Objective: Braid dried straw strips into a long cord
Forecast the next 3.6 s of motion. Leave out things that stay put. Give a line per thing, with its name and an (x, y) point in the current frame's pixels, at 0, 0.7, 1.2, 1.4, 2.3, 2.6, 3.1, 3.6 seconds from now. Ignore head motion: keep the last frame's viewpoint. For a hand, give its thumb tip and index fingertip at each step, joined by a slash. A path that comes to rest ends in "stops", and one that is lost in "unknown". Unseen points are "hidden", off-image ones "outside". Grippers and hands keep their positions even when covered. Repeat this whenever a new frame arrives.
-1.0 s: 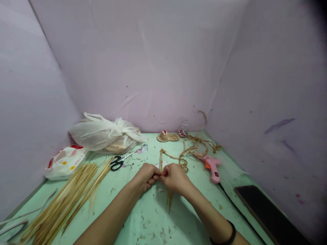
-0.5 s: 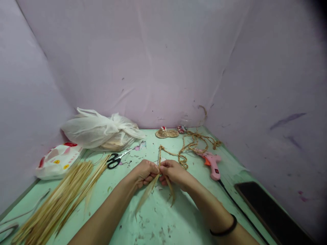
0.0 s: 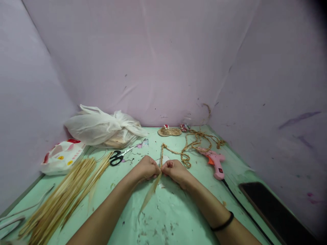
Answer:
left hand: (157, 173)/(157, 175) (158, 164)/(159, 168) (160, 174)/(157, 172) (160, 174)/(158, 173) (161, 173)/(160, 174) (160, 173)/(160, 176) (157, 175)/(156, 177) (162, 175)/(160, 177)

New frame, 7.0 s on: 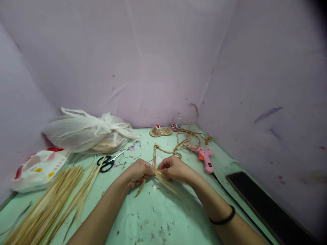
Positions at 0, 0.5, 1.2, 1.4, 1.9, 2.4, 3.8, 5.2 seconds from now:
dried straw strip: (171, 187) (172, 185) (176, 179) (178, 186) (171, 194) (158, 200) (157, 216) (149, 210)
left hand: (155, 173)/(151, 174) (154, 174)/(152, 176) (155, 172)/(155, 175) (155, 172)/(153, 175) (159, 168)/(157, 174) (153, 175)/(149, 178) (160, 175)/(157, 181) (153, 178)/(155, 179)
right hand: (164, 174)/(158, 175) (162, 174)/(159, 176) (161, 172)/(159, 173) (158, 171)/(157, 172) (155, 171)/(158, 165) (156, 173)/(159, 173) (160, 174)/(159, 174) (158, 187)/(158, 188)

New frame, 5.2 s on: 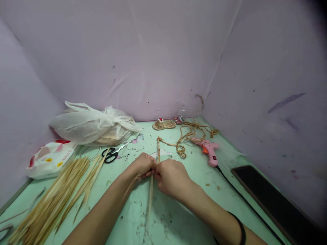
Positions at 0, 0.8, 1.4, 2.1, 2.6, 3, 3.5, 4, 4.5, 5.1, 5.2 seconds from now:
dried straw strip: (151, 199) (145, 196) (145, 198) (178, 185) hidden hidden hidden hidden (188, 192) stops
left hand: (155, 169)/(157, 171) (156, 171)/(157, 174) (158, 174)/(160, 176) (159, 169)/(156, 168) (158, 171)/(158, 173) (159, 171)/(158, 173) (156, 170)/(156, 170) (158, 170)/(157, 171) (158, 170)/(158, 172) (153, 176)/(152, 179) (152, 177)/(151, 180)
right hand: (160, 178)/(160, 179) (163, 169)/(163, 171) (162, 170)/(159, 170) (161, 169)/(162, 171) (163, 169)/(160, 174) (166, 170)/(166, 173) (163, 175)/(162, 178) (160, 169)/(161, 173) (157, 169)/(161, 174) (161, 171)/(161, 172) (161, 171)/(161, 172)

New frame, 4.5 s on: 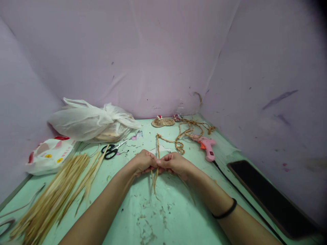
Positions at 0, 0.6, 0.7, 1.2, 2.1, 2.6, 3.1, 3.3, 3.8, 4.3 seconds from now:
dried straw strip: (186, 185) (187, 186) (187, 186) (185, 187) (187, 187) hidden hidden hidden hidden (147, 193)
left hand: (157, 165)/(157, 167) (153, 171)/(151, 174) (152, 172)/(151, 175) (141, 153)/(137, 157) (161, 172)/(159, 171) (160, 162)/(160, 164) (157, 169)/(156, 170) (158, 169)/(157, 171) (158, 167)/(157, 167) (158, 167)/(158, 168)
right hand: (157, 164)/(160, 169) (160, 166)/(160, 167) (160, 166)/(160, 167) (159, 165)/(159, 166) (162, 166)/(160, 166) (160, 165)/(162, 167) (165, 168)/(163, 170) (167, 167)/(165, 168) (163, 173)/(164, 176) (160, 168)/(160, 168)

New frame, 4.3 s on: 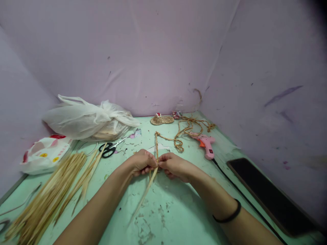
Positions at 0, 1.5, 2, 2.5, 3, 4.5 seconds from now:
dried straw strip: (145, 193) (159, 195) (160, 196) (160, 192) (160, 192) (158, 194)
dried straw strip: hidden (85, 177) (121, 192) (129, 197) (132, 207) (176, 191)
left hand: (157, 166)/(156, 167) (104, 154)/(103, 153) (144, 163)/(142, 165) (153, 168)/(151, 171) (155, 168)/(152, 170) (161, 168)/(161, 169)

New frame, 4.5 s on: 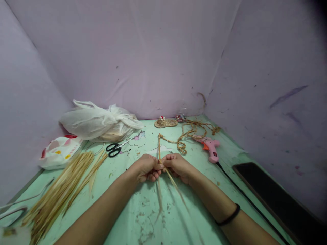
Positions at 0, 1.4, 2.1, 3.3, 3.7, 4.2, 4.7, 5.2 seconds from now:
dried straw strip: (159, 193) (157, 196) (157, 195) (153, 190) (154, 191) (154, 191) (152, 191) (146, 186)
dried straw strip: (178, 191) (177, 203) (172, 208) (193, 206) (176, 181) (177, 183) (186, 205) (185, 208)
left hand: (163, 168)/(163, 169) (161, 169)/(160, 171) (161, 168)/(160, 171) (159, 167)/(158, 167) (160, 168)/(159, 169) (161, 168)/(157, 169) (158, 166)/(156, 166) (152, 170)/(154, 173)
right hand: (162, 166)/(161, 167) (167, 168)/(168, 171) (169, 168)/(170, 171) (164, 169)/(162, 169) (173, 183)/(177, 184) (174, 187)/(179, 193) (158, 166)/(155, 168) (163, 169)/(161, 170)

